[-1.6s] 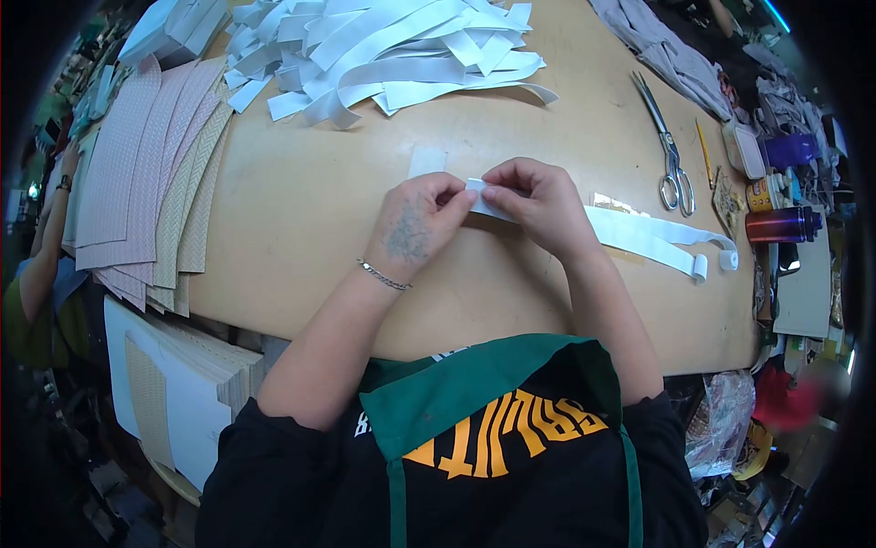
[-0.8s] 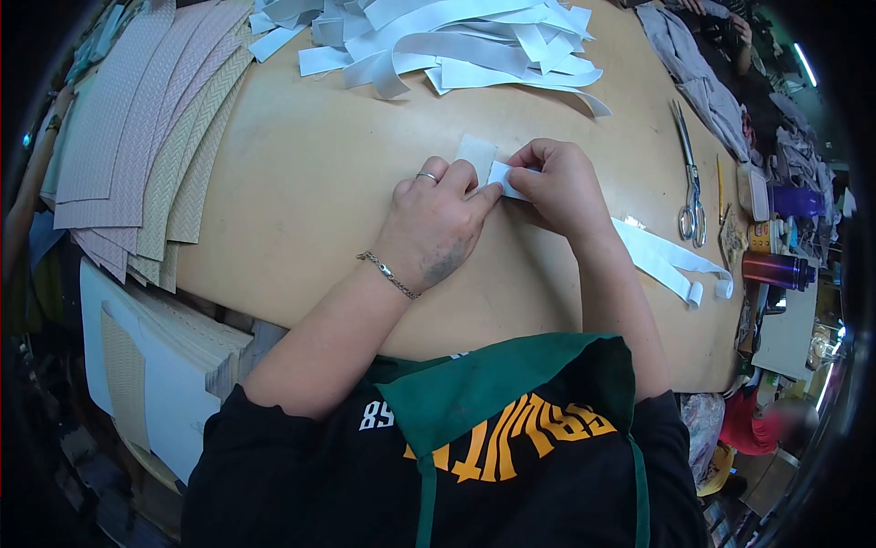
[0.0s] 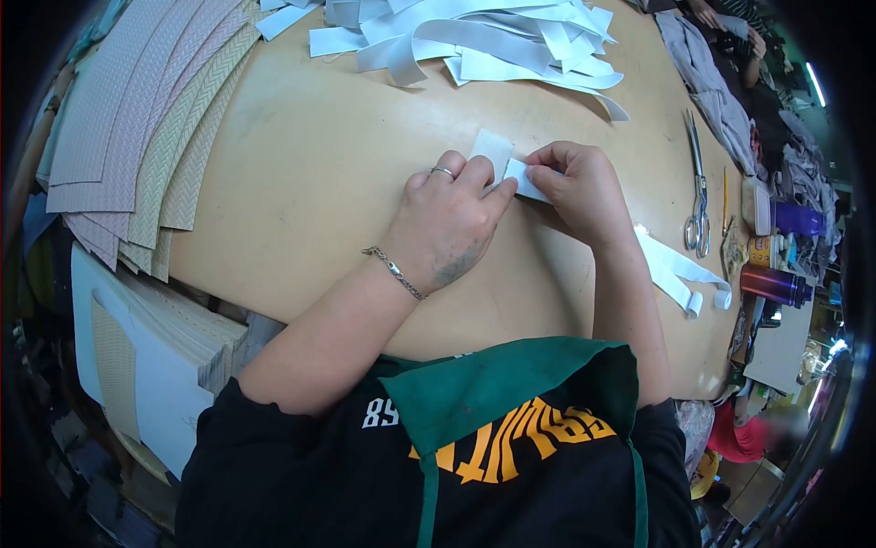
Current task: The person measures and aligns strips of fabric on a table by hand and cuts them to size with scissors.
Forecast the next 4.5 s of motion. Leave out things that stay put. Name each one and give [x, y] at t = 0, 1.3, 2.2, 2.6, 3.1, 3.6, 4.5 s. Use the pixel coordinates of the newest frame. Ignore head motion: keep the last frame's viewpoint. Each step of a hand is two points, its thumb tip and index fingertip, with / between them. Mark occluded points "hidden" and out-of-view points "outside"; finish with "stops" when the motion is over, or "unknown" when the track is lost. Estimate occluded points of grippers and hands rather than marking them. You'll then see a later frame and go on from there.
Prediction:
white fabric strip with rolled end: [668, 258] [663, 250] [660, 248] [661, 249] [644, 243] [637, 244] [641, 253]
shorter white fabric strip: [668, 282] [664, 277] [662, 275] [663, 275] [684, 291] [704, 309] [697, 305]
left hand: [487, 203]/[510, 185] [491, 201]/[504, 188] [487, 204]/[511, 183] [488, 208]/[509, 179] [507, 218]/[495, 216] [504, 206]/[496, 203] [641, 236]/[653, 193]
right hand: [538, 170]/[531, 169] [535, 181]/[531, 169] [528, 172]/[528, 161] [529, 174]/[526, 164] [648, 256]/[648, 230] [642, 247]/[644, 239] [647, 247]/[645, 237]

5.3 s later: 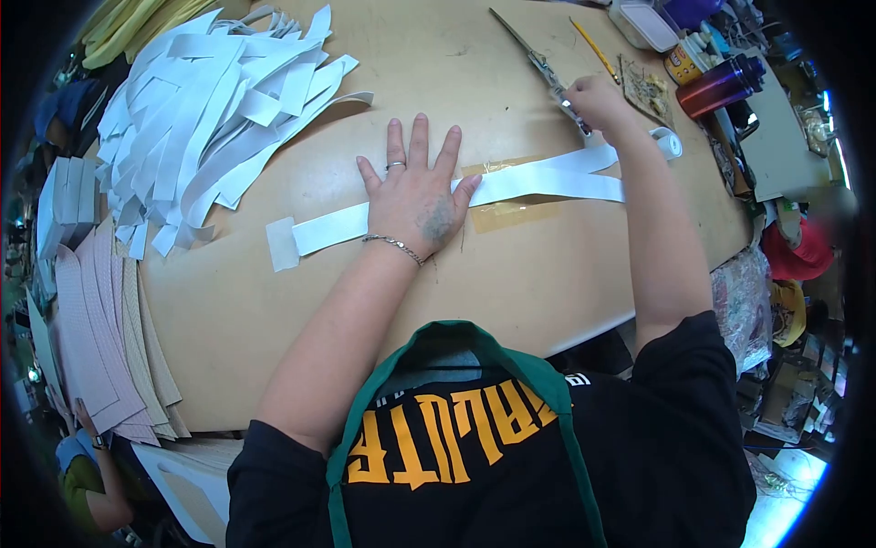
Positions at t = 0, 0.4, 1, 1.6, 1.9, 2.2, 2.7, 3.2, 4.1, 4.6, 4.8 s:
metal scissors: [546, 74] [590, 286] [532, 312] [516, 285] [516, 287] [516, 285] [516, 276] [596, 232] [566, 66] stops
white fabric strip with rolled end: [513, 181] [513, 185] [511, 185] [509, 185] [507, 185] [530, 180] [570, 171] [610, 163] [610, 163] [593, 157] [576, 167]
shorter white fabric strip: [591, 188] [602, 193] [590, 191] [577, 190] [570, 190] [579, 189] [594, 188] [608, 188] [608, 188] [608, 189] [600, 196]
right hand: [559, 97]/[565, 106] [586, 358]/[588, 364] [535, 365]/[538, 385] [506, 329]/[528, 363] [503, 332]/[525, 366] [505, 330]/[523, 364] [509, 316]/[527, 356] [585, 280]/[590, 314] [547, 105]/[560, 88] [487, 205]/[484, 174] [484, 207]/[483, 179]

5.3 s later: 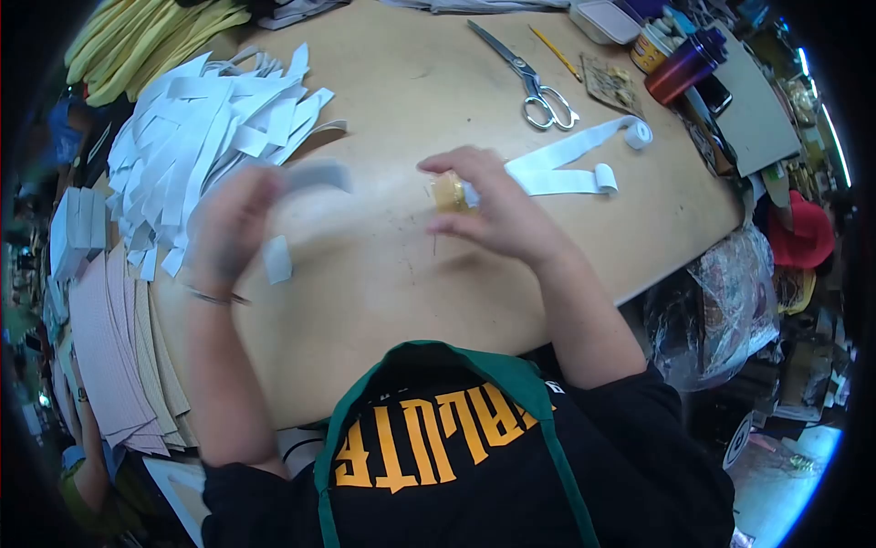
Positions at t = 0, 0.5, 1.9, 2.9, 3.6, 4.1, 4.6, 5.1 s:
white fabric strip with rolled end: [564, 149] [579, 152] [544, 226] [498, 232] [356, 291] [349, 282] [324, 274] [274, 264]
shorter white fabric strip: [558, 182] [587, 181] [407, 261] [455, 244] [417, 290] [413, 283] [377, 275] [336, 263]
cut white fabric pieces: [304, 178] [255, 212] stops
left hand: [272, 185]/[277, 177] [440, 192]/[423, 170] [313, 283]/[313, 281] [324, 280]/[325, 274] [307, 279]/[313, 274] [317, 276]/[321, 271] [283, 264]/[285, 260] [284, 280]/[277, 271]
right hand: [441, 223]/[437, 179] [494, 202]/[493, 175] [439, 263]/[437, 220] [554, 221]/[546, 188] [324, 271]/[325, 263] [332, 271]/[331, 260] [313, 268]/[306, 252] [308, 265]/[300, 253]

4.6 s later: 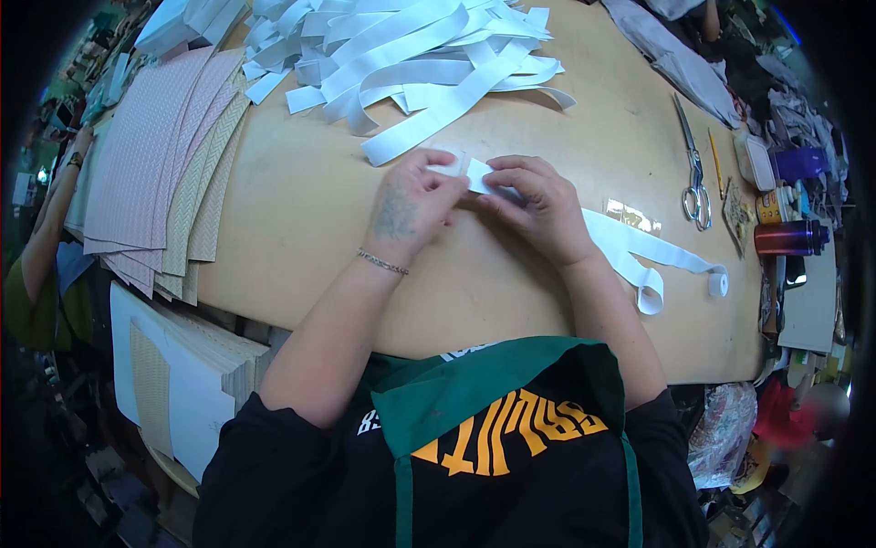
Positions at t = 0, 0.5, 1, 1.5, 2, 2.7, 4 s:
white fabric strip with rolled end: [627, 237] [602, 212] [592, 206] stops
shorter white fabric strip: [620, 260] [605, 238] [596, 232] [595, 228] [594, 232] [590, 230] [597, 235]
left hand: [464, 179]/[463, 177] [443, 194]/[444, 181] [447, 194]/[444, 191] [449, 197]/[448, 191] [447, 192]/[448, 184] [437, 191]/[450, 179] [437, 195]/[452, 179]
right hand: [488, 204]/[492, 184] [479, 197]/[482, 181] [480, 193]/[474, 174] stops

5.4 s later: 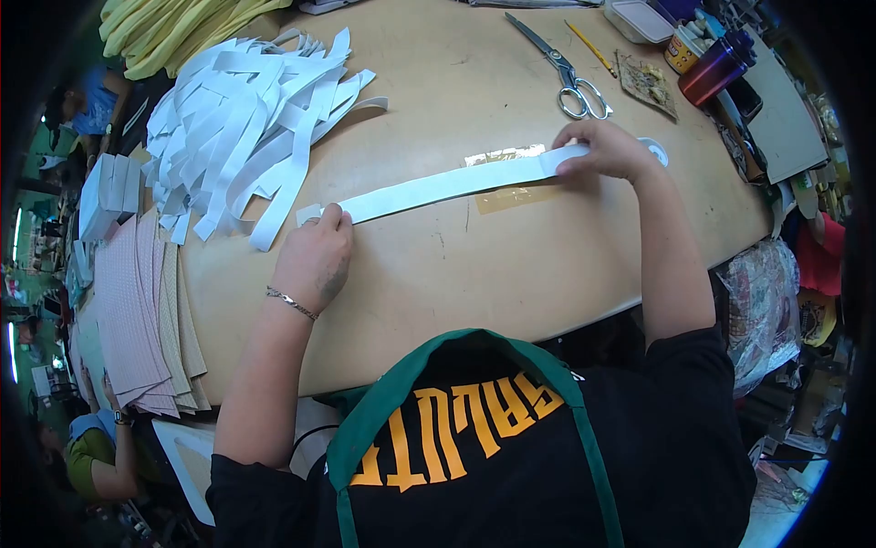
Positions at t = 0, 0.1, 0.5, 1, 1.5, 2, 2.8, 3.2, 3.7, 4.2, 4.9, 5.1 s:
metal scissors: [561, 66] [561, 66] [561, 66] [561, 66] [561, 66] [560, 66] [572, 279] [541, 302] [525, 265] [519, 248] stops
white fabric strip with rolled end: [493, 174] [489, 168] [464, 170] [460, 172] [486, 162] [496, 158] hidden hidden hidden hidden hidden hidden
shorter white fabric strip: [472, 186] [490, 184] [580, 163] [572, 167] [577, 165] [565, 164] hidden hidden hidden hidden hidden hidden
left hand: [332, 243]/[341, 221] [334, 243]/[338, 223] [335, 242]/[343, 218] [332, 238]/[341, 222] [477, 177]/[472, 134] [460, 168]/[457, 134] unknown
right hand: [562, 173]/[562, 149] [573, 161]/[574, 144] [493, 186]/[482, 171] [510, 200]/[498, 184] [509, 204]/[497, 183] [560, 97]/[564, 85] [575, 313]/[569, 332] [548, 351]/[551, 373] [518, 307]/[527, 339] [507, 283]/[522, 320] [500, 287]/[527, 324] [499, 290]/[525, 324]

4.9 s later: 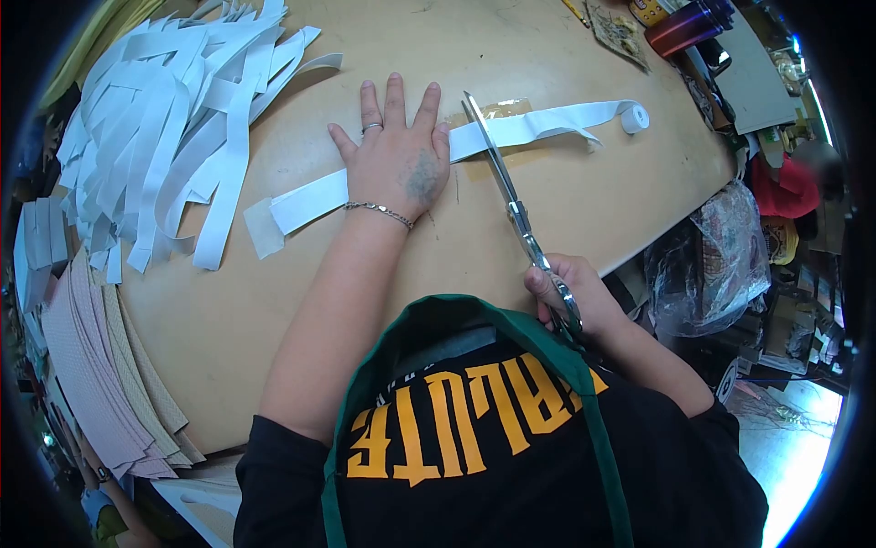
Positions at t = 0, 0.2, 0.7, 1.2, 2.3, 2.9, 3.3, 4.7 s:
metal scissors: [519, 218] [520, 219] [583, 189] [549, 19] [539, 16] stops
shorter white fabric strip: hidden hidden [578, 125] [578, 125] [578, 125] [564, 133] [559, 132] [356, 202]
cut white fabric pieces: hidden hidden [321, 198] [328, 195] [356, 127] hidden hidden hidden
right hand: [518, 268]/[541, 300] [512, 270]/[540, 301] [603, 259]/[589, 279] [554, 42]/[573, 40] [510, 111]/[509, 77] [575, 155]/[580, 130] [590, 140]/[586, 135] [415, 172]/[412, 167]

